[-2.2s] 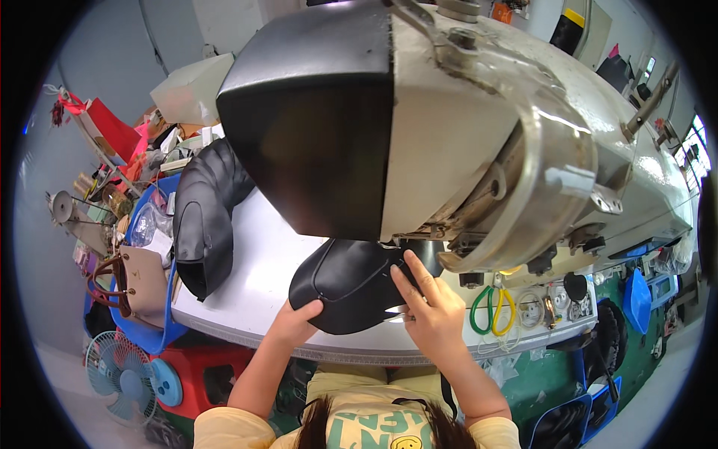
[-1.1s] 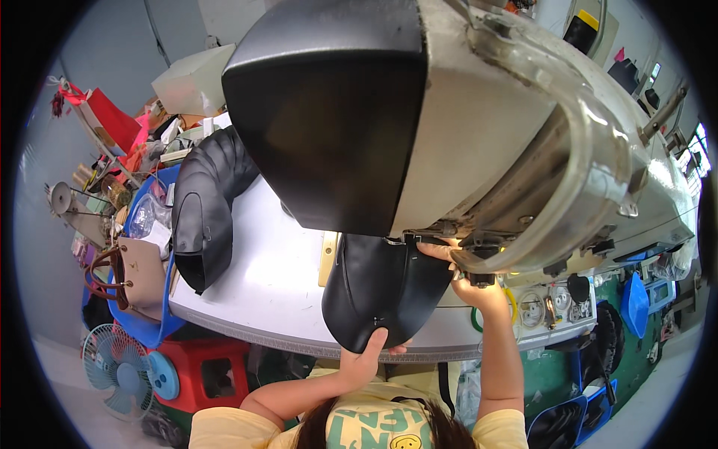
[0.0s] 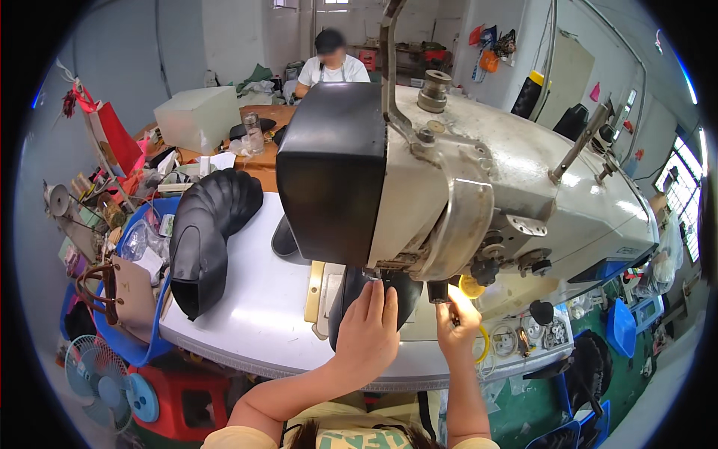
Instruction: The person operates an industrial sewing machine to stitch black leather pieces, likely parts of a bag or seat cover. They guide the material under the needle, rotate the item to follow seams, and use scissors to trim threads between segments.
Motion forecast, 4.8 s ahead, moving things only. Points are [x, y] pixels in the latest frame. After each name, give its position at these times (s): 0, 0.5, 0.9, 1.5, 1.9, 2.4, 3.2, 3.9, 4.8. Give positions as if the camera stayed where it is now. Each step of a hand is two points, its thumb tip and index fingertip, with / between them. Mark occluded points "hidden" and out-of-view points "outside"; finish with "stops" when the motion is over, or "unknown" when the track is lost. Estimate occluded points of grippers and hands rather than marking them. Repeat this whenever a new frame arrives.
black leather shoe upper: [365, 294] [311, 292] [276, 300] [251, 286] [289, 319] [346, 374] [270, 332] [278, 324] [287, 238]
small thread snips: [453, 314] [367, 341] [310, 296] [283, 288] [314, 315] [344, 346] [335, 370] [355, 361] [367, 357]
left hand: [389, 325]/[390, 291] [291, 281]/[292, 269] [270, 306]/[280, 298] [246, 299]/[256, 292] [265, 314]/[275, 301] [295, 359]/[306, 336] [265, 320]/[257, 304] [305, 301]/[298, 304] [197, 281]/[195, 251]
right hand: [435, 303]/[442, 285] [353, 338]/[355, 318] [305, 298]/[312, 291] [277, 287]/[285, 284] [308, 320]/[316, 310] [339, 351]/[351, 340] [328, 373]/[336, 367] [349, 366]/[358, 358] [355, 362]/[367, 349]

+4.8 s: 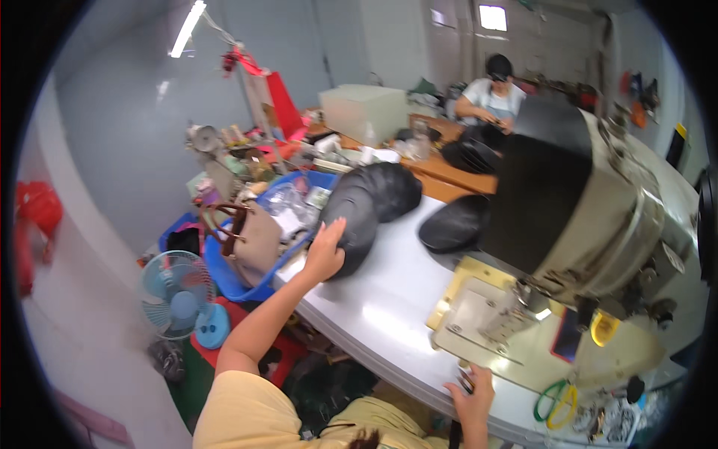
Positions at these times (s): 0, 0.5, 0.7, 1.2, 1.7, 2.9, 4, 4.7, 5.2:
black leather shoe upper: [350, 230] [388, 254] [449, 331] [460, 346] [482, 331] [514, 337] [512, 333] [507, 316] [496, 315]
small thread snips: [466, 381] [478, 387] [487, 370] [494, 363] [523, 342] [550, 345] [511, 354] [529, 346] [480, 377]
left hand: [338, 248]/[348, 221] [350, 261]/[357, 256] [407, 331]/[415, 329] [433, 363]/[445, 355] [467, 321]/[481, 313] [503, 313]/[514, 309] [499, 309]/[512, 301] [500, 312]/[514, 303] [451, 299]/[465, 296]
right hand: [452, 381]/[470, 373] [460, 382]/[467, 376] [458, 368]/[469, 348] [467, 365]/[466, 350] [494, 341]/[501, 326] [541, 332]/[545, 320] [514, 341]/[529, 312] [539, 347]/[531, 312] [498, 361]/[504, 343]

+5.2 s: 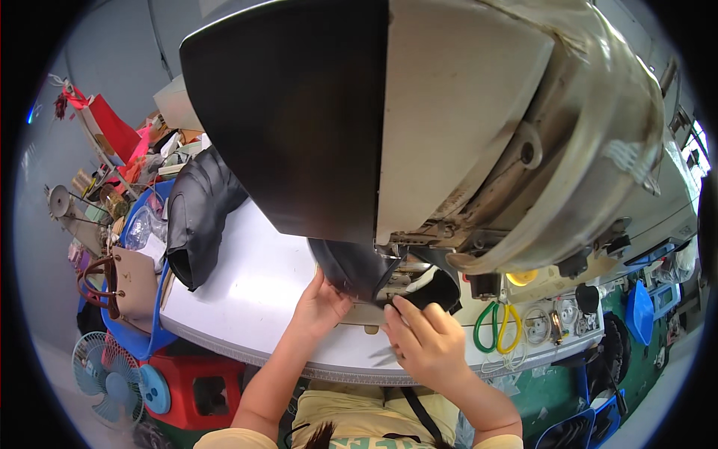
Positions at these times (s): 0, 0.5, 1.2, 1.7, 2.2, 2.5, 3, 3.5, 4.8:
black leather shoe upper: [376, 274] [357, 278] [349, 279] [345, 280] [343, 273] [345, 277] [362, 281] [360, 300] [383, 295]
small thread snips: [387, 355] [388, 357] [420, 354] [427, 340] [396, 339] [392, 340] [402, 332] [432, 326] [456, 289]
left hand: [320, 272]/[337, 261] [322, 284]/[332, 263] [331, 302]/[332, 273] [336, 300]/[334, 269] [348, 287]/[343, 259] [353, 290]/[349, 264] [293, 265]/[327, 257] [337, 345]/[345, 316] [415, 412]/[422, 388]
right hand: [400, 327]/[395, 308] [397, 337]/[387, 312] [417, 336]/[402, 308] [423, 323]/[409, 299] [385, 319]/[392, 290] [407, 318]/[392, 287] [417, 314]/[400, 282] [439, 311]/[413, 281] [452, 281]/[430, 256]

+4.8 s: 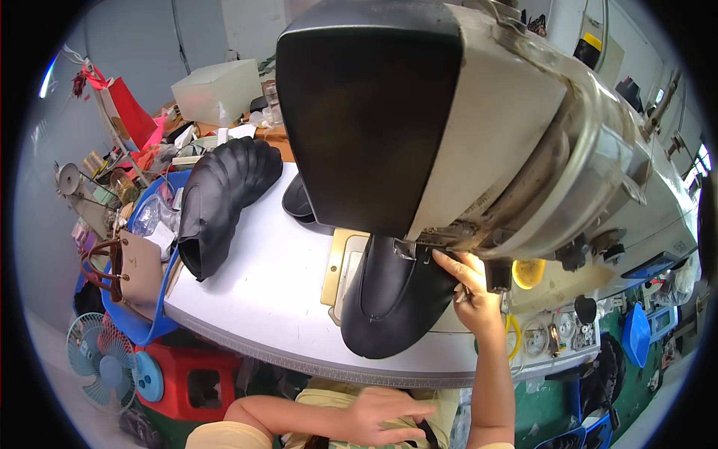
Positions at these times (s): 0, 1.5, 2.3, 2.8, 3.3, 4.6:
black leather shoe upper: [393, 296] [313, 286] [290, 209] stops
black leather shoe upper: [208, 229] [208, 229] [208, 229] [205, 230] [355, 316] [346, 319]
small thread snips: [462, 294] [342, 280] [366, 326] [363, 331] [404, 333] [403, 327]
left hand: [418, 409]/[426, 386] [274, 298]/[282, 289] [272, 207]/[270, 184] [177, 242]/[179, 226] [308, 330]/[315, 319] [317, 333]/[324, 314]
right hand: [458, 286]/[440, 261] [338, 284]/[346, 283] [357, 332]/[366, 321] [365, 335]/[364, 327] [372, 333]/[376, 306] [374, 334]/[369, 311]

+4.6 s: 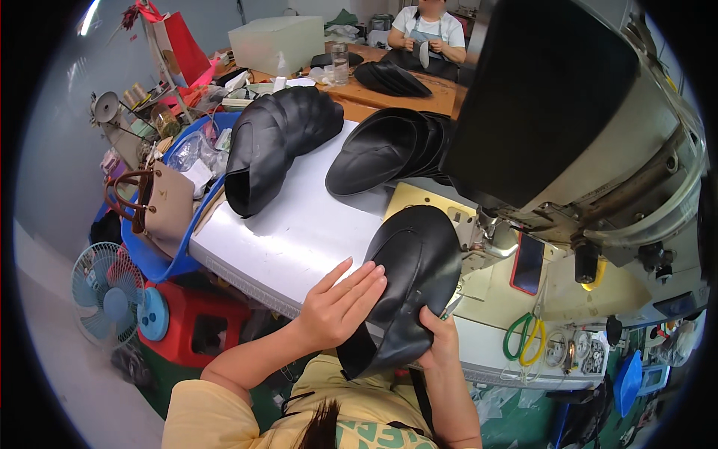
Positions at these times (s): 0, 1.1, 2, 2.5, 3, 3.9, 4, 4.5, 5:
black leather shoe upper: [406, 287] [409, 277] [405, 266] [402, 281] [459, 277] [480, 278] [480, 278] [478, 276] [477, 265]
small thread snips: [451, 308] [450, 308] [448, 310] [453, 307] [504, 292] [518, 282] [518, 282] [515, 283] [468, 315]
left hand: [365, 298]/[378, 278] [380, 294]/[392, 275] [333, 269]/[331, 273] [353, 297]/[371, 286] [408, 261]/[438, 247] [448, 244]/[477, 241] [446, 243]/[476, 240] [446, 240]/[475, 239] [442, 240]/[467, 239]
right hand: [422, 309]/[418, 285] [414, 308]/[419, 281] [417, 311]/[423, 286] [426, 309]/[421, 285] [474, 293]/[473, 266] [501, 272]/[499, 255] [501, 272]/[499, 254] [505, 272]/[513, 263] [464, 296]/[483, 268]

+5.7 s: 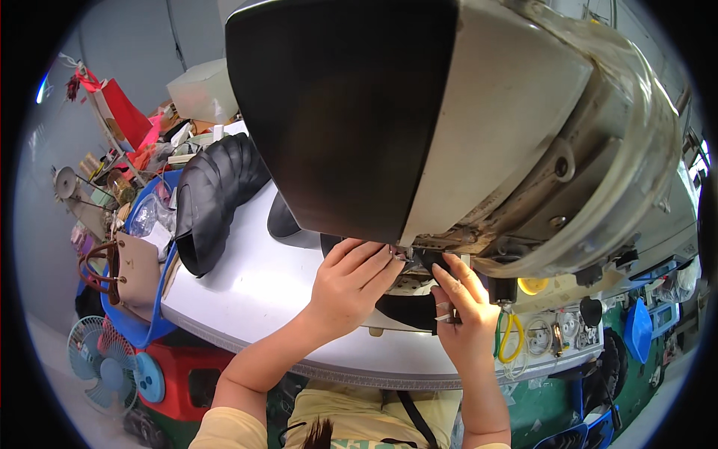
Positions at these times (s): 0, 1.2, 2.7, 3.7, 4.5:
black leather shoe upper: [402, 283] [366, 281] [353, 276] [368, 300] [380, 303]
small thread snips: [448, 317] [398, 366] [427, 335] [425, 336] [454, 321]
left hand: [386, 278]/[396, 260] [331, 285]/[341, 264] [356, 283]/[347, 254] [314, 323]/[328, 294] [350, 345]/[358, 328]
right hand: [439, 297]/[436, 272] [404, 348]/[395, 319] [416, 306]/[417, 288] [432, 324]/[417, 291] [457, 308]/[429, 282]

